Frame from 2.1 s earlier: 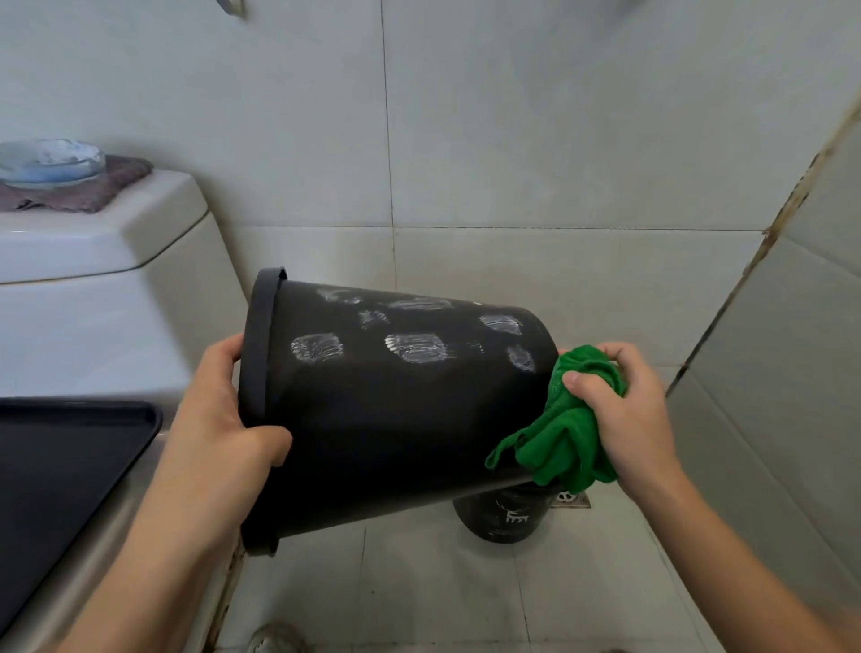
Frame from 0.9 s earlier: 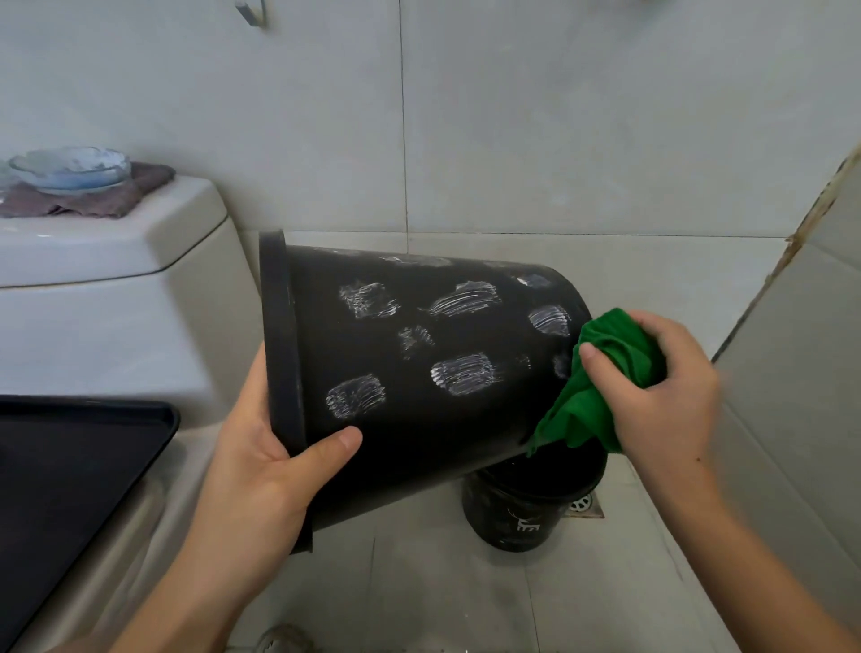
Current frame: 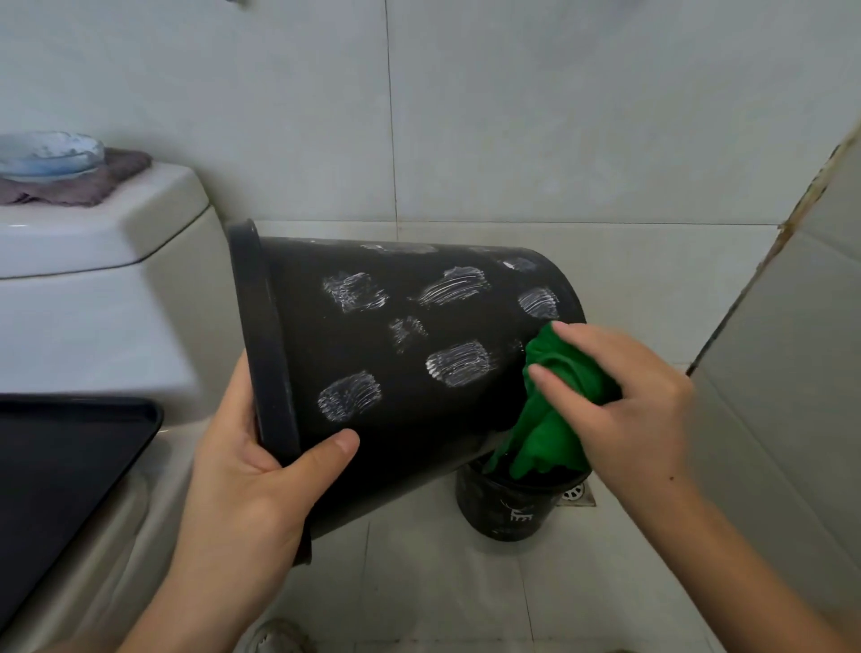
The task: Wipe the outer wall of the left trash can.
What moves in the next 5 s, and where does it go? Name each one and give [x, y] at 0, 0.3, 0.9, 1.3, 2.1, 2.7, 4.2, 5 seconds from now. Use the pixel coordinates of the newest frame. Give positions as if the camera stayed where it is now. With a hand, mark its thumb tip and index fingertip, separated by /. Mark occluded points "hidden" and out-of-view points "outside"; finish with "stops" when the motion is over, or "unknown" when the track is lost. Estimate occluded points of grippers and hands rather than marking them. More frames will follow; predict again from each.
black trash can with white smudges: [404, 377] [404, 373] [399, 382] [405, 370] [421, 384] [412, 385] [429, 394] [423, 400]
green cloth: [554, 404] [537, 407] [547, 379] [542, 373] [504, 401] [524, 393] [434, 470] [430, 492]
left hand: [373, 444]/[335, 334] [383, 449]/[350, 337] [365, 451]/[344, 340] [390, 456]/[353, 330] [411, 469]/[380, 343] [415, 447]/[380, 339] [385, 411]/[385, 333] [385, 407]/[381, 333]
right hand: [542, 360]/[554, 321] [516, 366]/[530, 326] [526, 361]/[562, 301] [533, 349]/[549, 290] [491, 372]/[498, 311] [516, 358]/[530, 300] [415, 446]/[412, 394] [400, 473]/[417, 429]

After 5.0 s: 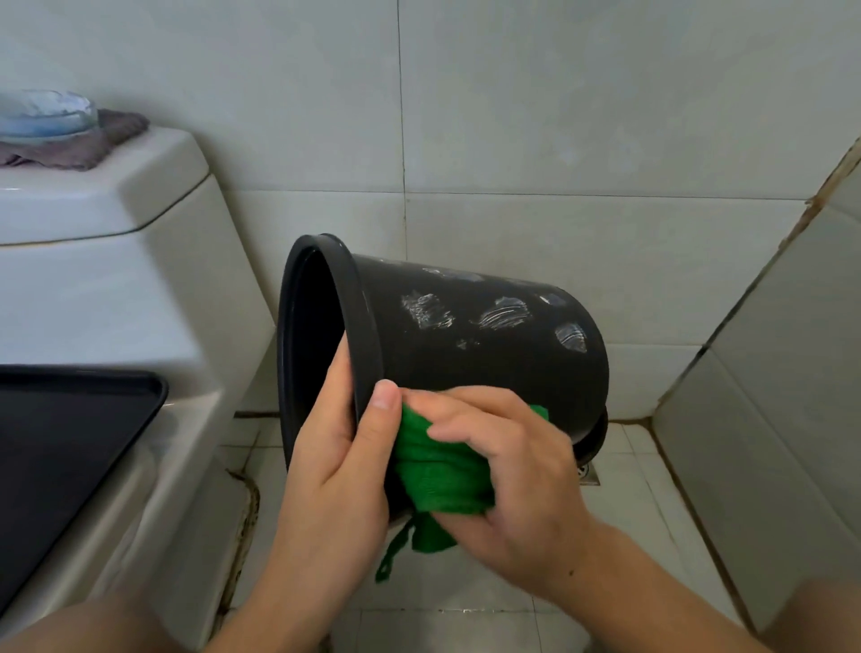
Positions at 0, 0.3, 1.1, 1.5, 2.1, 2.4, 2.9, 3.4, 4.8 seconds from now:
black trash can with white smudges: [437, 374] [434, 374] [439, 373] [431, 378] [430, 368] [436, 358] [426, 351] [433, 341] [388, 385]
green cloth: [444, 469] [437, 471] [439, 463] [472, 399] [488, 400] [501, 402] [642, 344] [646, 373] [592, 380]
left hand: [397, 381]/[393, 304] [392, 377]/[388, 306] [393, 383]/[391, 313] [392, 393]/[393, 312] [408, 397]/[397, 311] [384, 381]/[389, 307] [308, 367]/[341, 287] [323, 395]/[331, 310] [338, 367]/[346, 313]
right hand: [412, 449]/[431, 403] [407, 450]/[425, 409] [407, 450]/[429, 407] [453, 368]/[470, 318] [466, 379]/[482, 318] [455, 393]/[500, 329] [643, 298]/[647, 294] [629, 321]/[637, 325] [593, 345]/[615, 291]

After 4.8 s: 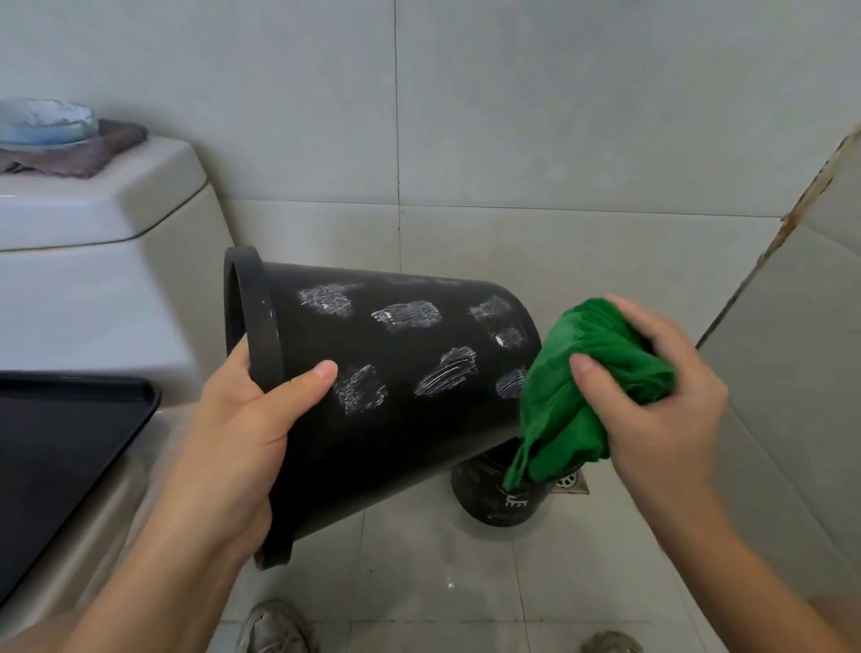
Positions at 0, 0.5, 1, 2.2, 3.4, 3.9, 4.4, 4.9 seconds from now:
black trash can with white smudges: [383, 390] [392, 390] [388, 387] [407, 363] [395, 378] [404, 375] [406, 364] [413, 389]
green cloth: [579, 386] [560, 357] [557, 353] [580, 346] [542, 373] [569, 366] [565, 365] [525, 386]
left hand: [336, 372]/[343, 321] [322, 377]/[333, 321] [325, 388]/[331, 329] [359, 413]/[364, 336] [356, 420]/[361, 343] [381, 442]/[376, 358] [381, 428]/[379, 354] [396, 439]/[387, 364]
right hand: [579, 354]/[600, 302] [538, 334]/[573, 304] [523, 361]/[581, 287] [574, 340]/[584, 281] [537, 367]/[541, 304] [573, 356]/[566, 296] [564, 361]/[576, 296] [517, 369]/[536, 307]

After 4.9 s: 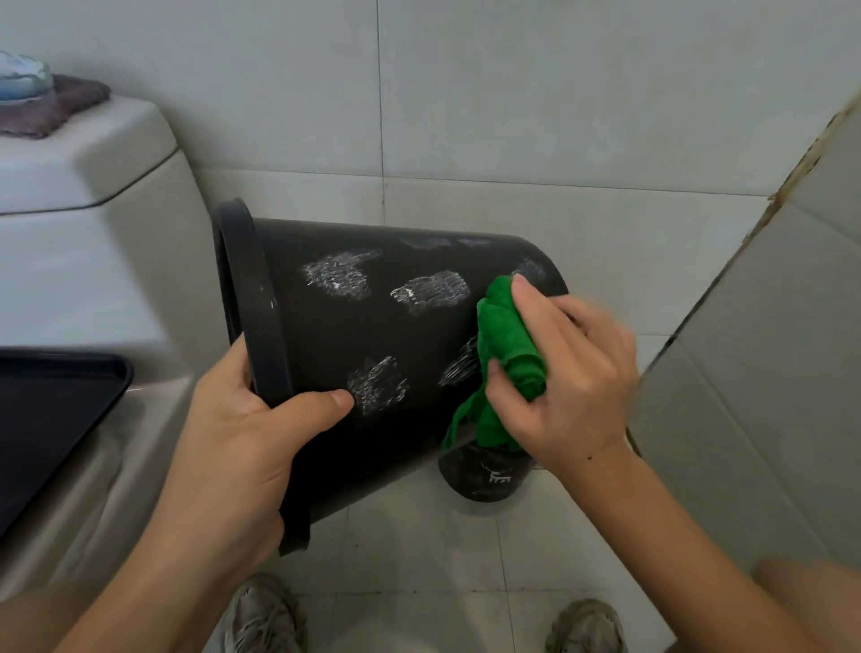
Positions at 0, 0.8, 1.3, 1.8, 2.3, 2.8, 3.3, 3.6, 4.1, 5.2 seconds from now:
black trash can with white smudges: [387, 361] [375, 359] [382, 338] [397, 360] [387, 354] [353, 360] [371, 371] [383, 371] [382, 371] [376, 398]
green cloth: [506, 361] [492, 353] [502, 342] [452, 401] [483, 368] [523, 340] [526, 334] [530, 335] [493, 342] [422, 415]
left hand: [370, 412]/[360, 334] [345, 396]/[348, 334] [345, 397]/[350, 322] [364, 407]/[369, 327] [342, 394]/[344, 320] [316, 373]/[307, 310] [362, 404]/[346, 328] [345, 396]/[351, 329] [367, 398]/[359, 329] [370, 350]/[387, 328]
right hand: [498, 344]/[519, 280] [443, 381]/[463, 307] [483, 348]/[491, 277] [425, 407]/[420, 349] [454, 375]/[490, 303] [533, 328]/[565, 265] [552, 295]/[562, 259] [547, 308]/[536, 274] [461, 365]/[481, 288] [401, 439]/[389, 362]

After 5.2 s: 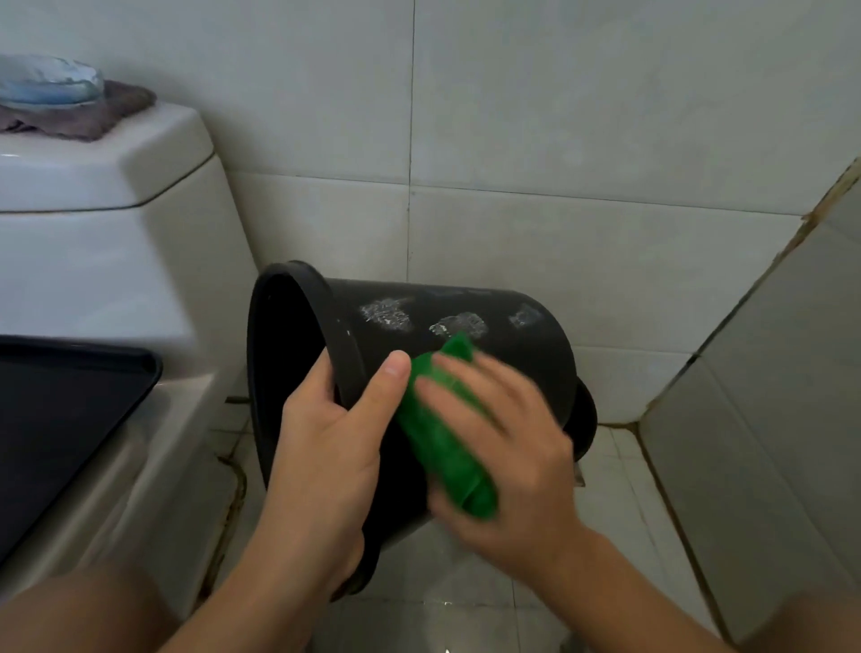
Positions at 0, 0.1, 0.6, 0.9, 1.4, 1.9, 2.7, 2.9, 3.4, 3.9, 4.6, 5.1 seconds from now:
black trash can with white smudges: [408, 407] [413, 406] [429, 394] [447, 390] [407, 360] [426, 338] [393, 360] [373, 332] [383, 330] [412, 348] [427, 354] [422, 362]
green cloth: [449, 425] [435, 469] [484, 387] [440, 461] [601, 361] [660, 334] [614, 383] [590, 402] [593, 404] [611, 393] [588, 342] [555, 371]
left hand: [404, 358]/[420, 338] [400, 358]/[413, 335] [387, 352]/[402, 322] [385, 358]/[409, 335] [337, 364]/[358, 328] [366, 382]/[388, 322] [297, 422]/[317, 315] [260, 403]/[258, 337] [252, 413]/[290, 347] [350, 412]/[370, 286] [354, 454]/[396, 311] [349, 453]/[388, 329]
right hand: [427, 448]/[419, 371] [408, 487]/[392, 421] [471, 397]/[462, 339] [416, 488]/[396, 435] [562, 343]/[614, 269] [652, 304]/[661, 275] [599, 370]/[575, 299] [576, 388]/[558, 312] [582, 387]/[560, 333] [600, 375]/[590, 326] [575, 352]/[585, 286] [549, 376]/[553, 309]

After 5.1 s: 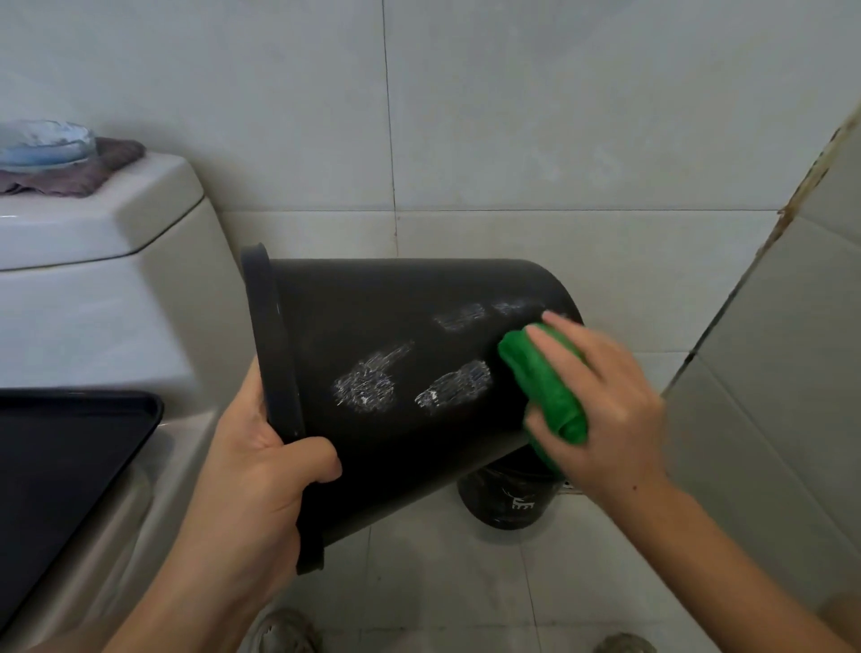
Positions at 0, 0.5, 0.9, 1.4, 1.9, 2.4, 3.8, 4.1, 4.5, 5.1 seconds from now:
black trash can with white smudges: [410, 388] [408, 368] [408, 376] [427, 379] [442, 381] [453, 396] [450, 404] [453, 403] [442, 390] [404, 394]
green cloth: [545, 384] [590, 340] [612, 329] [572, 355] [575, 331] [550, 334] [532, 323] [522, 328] [482, 378] [491, 359]
left hand: [345, 482]/[374, 359] [366, 479]/[378, 361] [370, 495]/[383, 357] [376, 510]/[414, 363] [395, 511]/[431, 378] [395, 515]/[435, 371] [437, 528]/[463, 360] [422, 524]/[469, 371] [392, 498]/[408, 351] [389, 480]/[383, 343]
right hand: [540, 389]/[538, 323] [581, 324]/[601, 278] [600, 306]/[616, 267] [557, 339]/[552, 292] [556, 305]/[553, 268] [523, 322]/[528, 285] [537, 296]/[523, 271] [524, 308]/[507, 273] [466, 386]/[460, 333] [502, 341]/[497, 298]

